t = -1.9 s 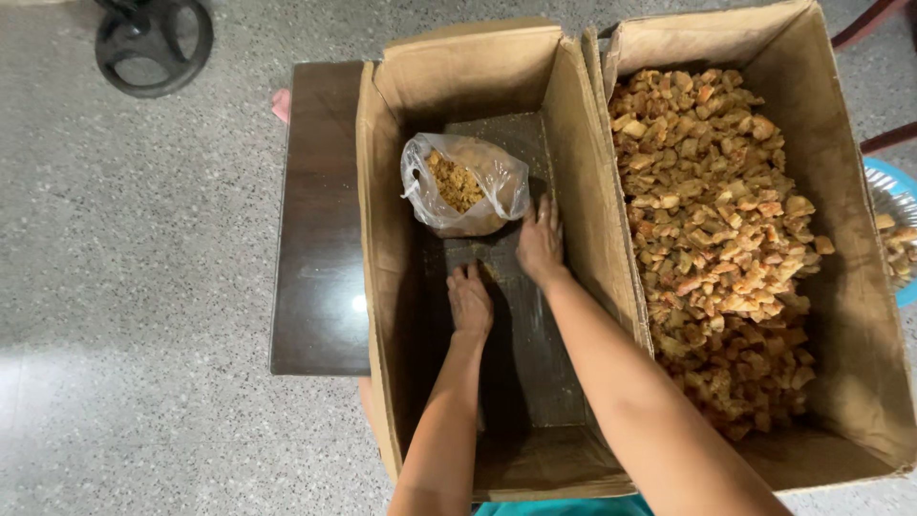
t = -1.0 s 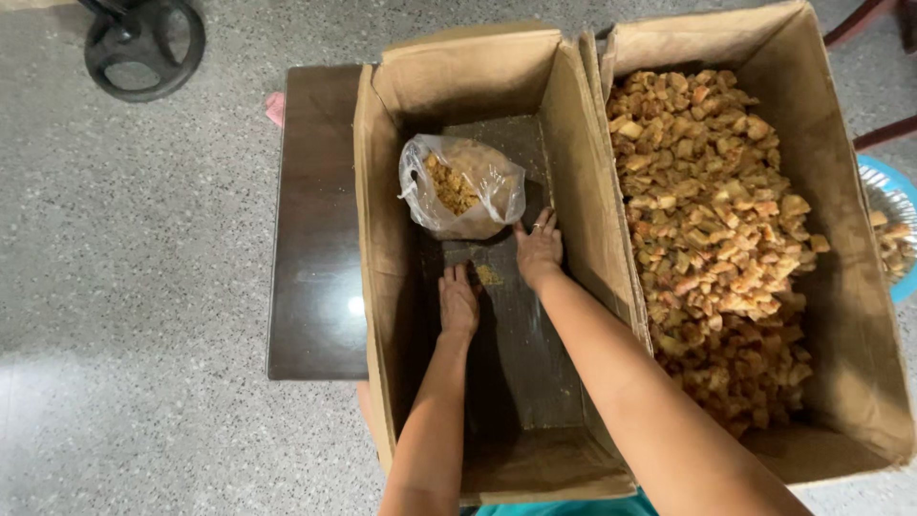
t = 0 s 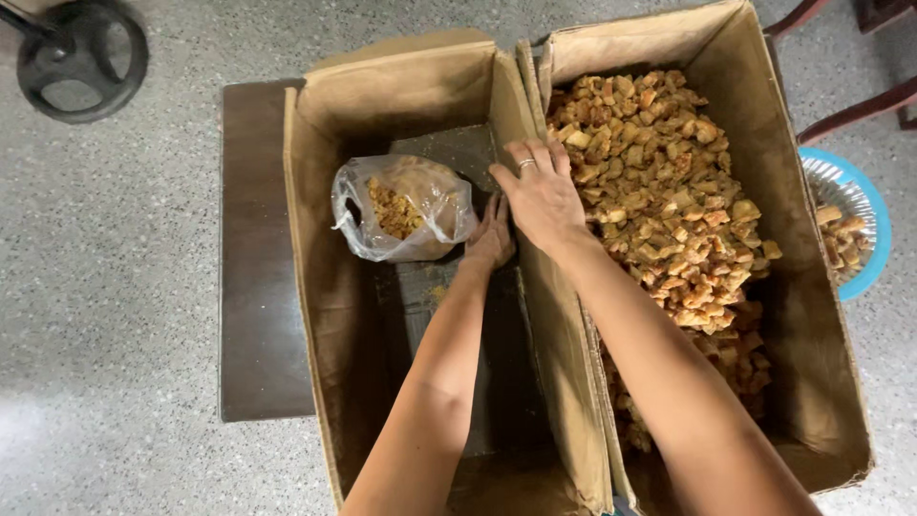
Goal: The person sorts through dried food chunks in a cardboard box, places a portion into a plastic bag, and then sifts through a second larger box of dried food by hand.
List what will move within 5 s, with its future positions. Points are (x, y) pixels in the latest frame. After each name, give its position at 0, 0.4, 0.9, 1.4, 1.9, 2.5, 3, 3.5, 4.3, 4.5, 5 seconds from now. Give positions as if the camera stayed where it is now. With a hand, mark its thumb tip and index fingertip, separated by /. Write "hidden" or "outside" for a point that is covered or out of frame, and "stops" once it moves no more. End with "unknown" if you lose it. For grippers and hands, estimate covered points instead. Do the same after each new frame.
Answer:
left hand: (510, 234)/(501, 197) (499, 241)/(506, 217) (488, 265)/(498, 234) (493, 267)/(512, 245) (520, 284)/(512, 242) (505, 278)/(511, 259) (506, 260)/(506, 254) (383, 204)/(386, 203) (417, 273)/(383, 258) (423, 275)/(389, 268) (508, 279)/(511, 253)
right hand: (522, 188)/(501, 168) (530, 190)/(504, 163) (532, 186)/(495, 152) (527, 188)/(497, 152) (528, 183)/(499, 147) (518, 185)/(497, 153) (531, 182)/(505, 151) stops

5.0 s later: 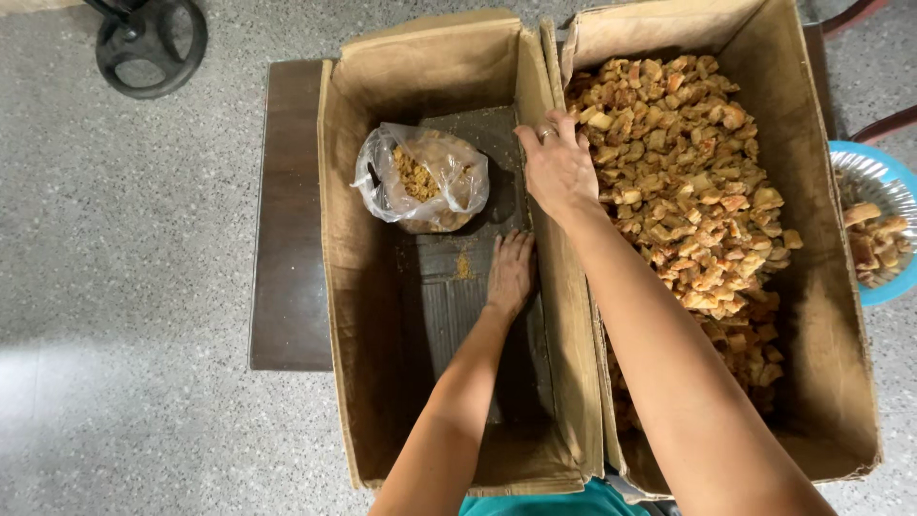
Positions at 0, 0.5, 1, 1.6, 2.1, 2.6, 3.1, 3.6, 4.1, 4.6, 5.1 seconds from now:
left hand: (524, 258)/(529, 233) (535, 263)/(529, 224) (531, 247)/(528, 230) (504, 229)/(504, 220) (518, 260)/(526, 247) (451, 278)/(432, 268) (426, 259)/(417, 248) (488, 251)/(487, 239) (465, 251)/(449, 240) (446, 274)/(439, 257) (460, 254)/(448, 238)

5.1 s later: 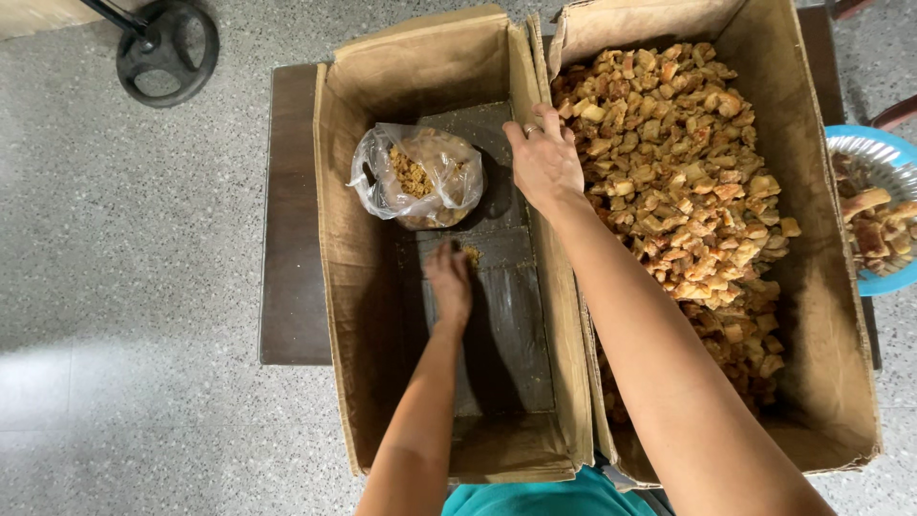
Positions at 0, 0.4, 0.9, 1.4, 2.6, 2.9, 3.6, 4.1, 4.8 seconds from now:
clear plastic bag of food crumbs: (417, 176) (417, 176) (417, 176) (419, 176) (416, 177) (417, 173) (420, 173) (436, 173) (432, 202)
left hand: (462, 254)/(449, 238) (472, 268)/(478, 246) (464, 279)/(478, 261) (463, 263)/(470, 252) (410, 261)/(418, 245) (420, 269)/(431, 234) (457, 270)/(467, 260) (427, 152)/(435, 132) (384, 209)/(382, 200)
right hand: (529, 154)/(512, 126) (527, 155)/(511, 129) (529, 154)/(512, 130) (484, 203)/(476, 187) (411, 148)/(405, 140) (435, 185)/(413, 159) (481, 130)/(484, 108) (480, 154)/(481, 129) (467, 249)/(457, 236)

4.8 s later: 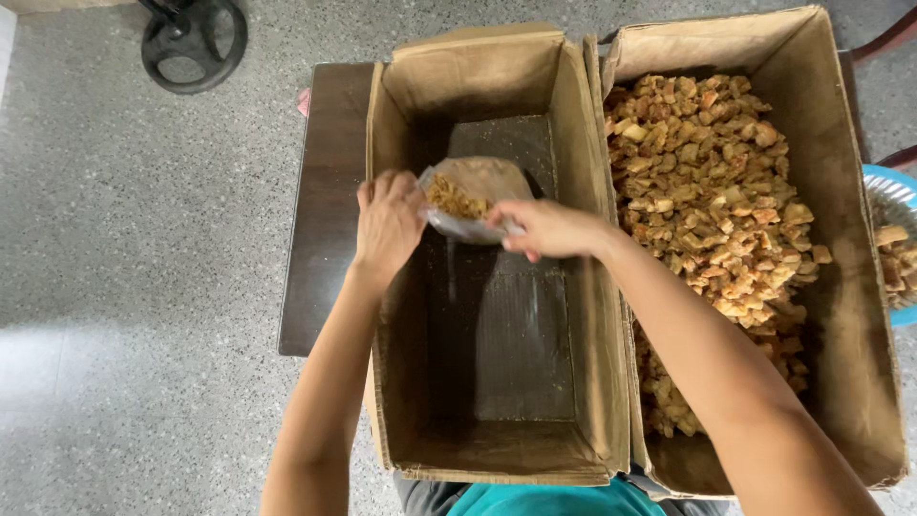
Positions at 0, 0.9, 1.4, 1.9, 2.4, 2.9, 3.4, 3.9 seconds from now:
clear plastic bag of food crumbs: (474, 199) (500, 269) (503, 255) stops
left hand: (422, 203)/(420, 194) (487, 271)/(489, 260) (487, 218)/(484, 198) (495, 243)/(497, 200) (480, 258)/(478, 250) (454, 256)/(442, 238) (481, 260)/(477, 237) (475, 250)/(469, 248)
right hand: (503, 248)/(492, 235) (487, 207)/(482, 186) (521, 243)/(522, 215) (518, 260)/(508, 241) (514, 248)/(504, 231) (539, 245)/(529, 211) (500, 255)/(491, 231) (514, 237)/(507, 236)

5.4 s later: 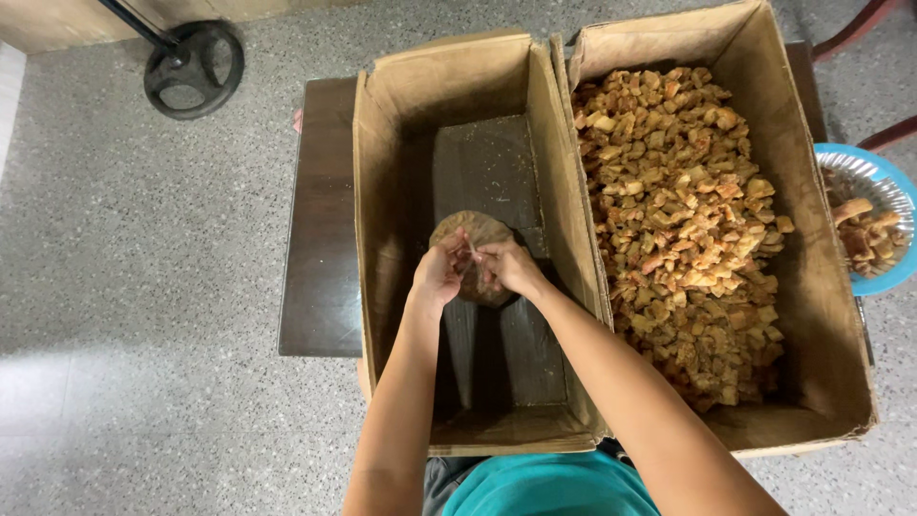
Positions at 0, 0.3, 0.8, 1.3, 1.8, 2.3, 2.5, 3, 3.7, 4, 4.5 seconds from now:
left hand: (458, 233)/(463, 236) (461, 238)/(469, 237) (444, 257)/(454, 243) (498, 211)/(492, 191) (728, 222)/(696, 171) (601, 185)/(619, 137) (575, 181)/(569, 136) (601, 167)/(579, 134) (633, 154)/(624, 123) (604, 119)/(585, 100) (611, 112)/(602, 75)
right hand: (477, 257)/(471, 256) (481, 257)/(479, 254) (509, 257)/(498, 254) (577, 208)/(569, 196) (706, 238)/(730, 207) (638, 278)/(678, 219) (633, 258)/(670, 198) (609, 190)/(623, 142) (637, 180)/(651, 137) (640, 131)/(644, 100) (655, 111)/(676, 73)

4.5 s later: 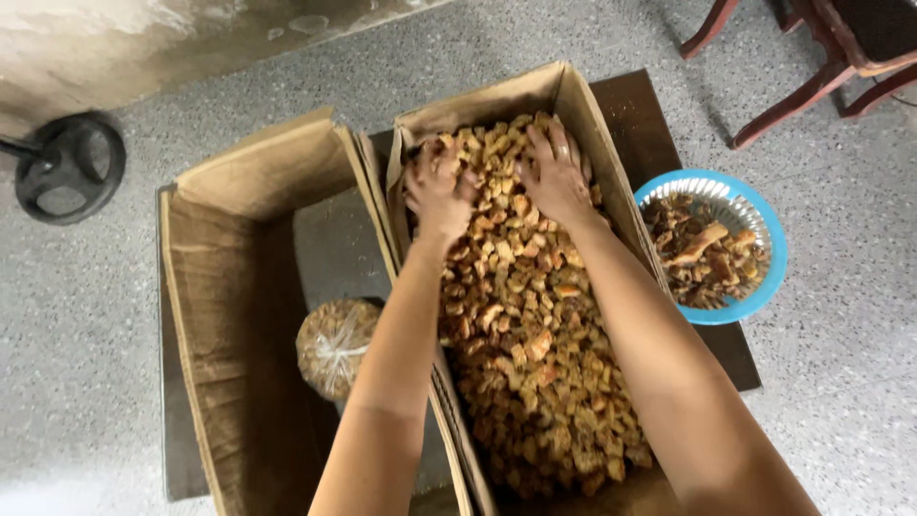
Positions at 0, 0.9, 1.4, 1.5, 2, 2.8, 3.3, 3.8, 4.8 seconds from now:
handful of golden dried food chunks: hidden hidden hidden (524, 370) (501, 337) (519, 321) (525, 321) (529, 329) (535, 347)
handful of orange-brown dried food chunks: hidden hidden (574, 352) (570, 352) (580, 362) (569, 345) (561, 348) (608, 387) (555, 382)
left hand: (471, 177)/(454, 142) (548, 369)/(536, 297) (502, 408)/(534, 374) (527, 390)/(537, 357) (493, 289)/(518, 301) (527, 323)/(532, 285) (522, 312)/(525, 293) (577, 306)/(589, 281) (534, 356)/(539, 325)
right hand: (517, 169)/(531, 127) (536, 361)/(542, 307) (581, 364)/(571, 346) (573, 355)/(563, 335) (569, 378)/(570, 352) (595, 304)/(557, 312) (555, 332)/(541, 324) (587, 383)/(590, 377) (536, 366)/(528, 352)

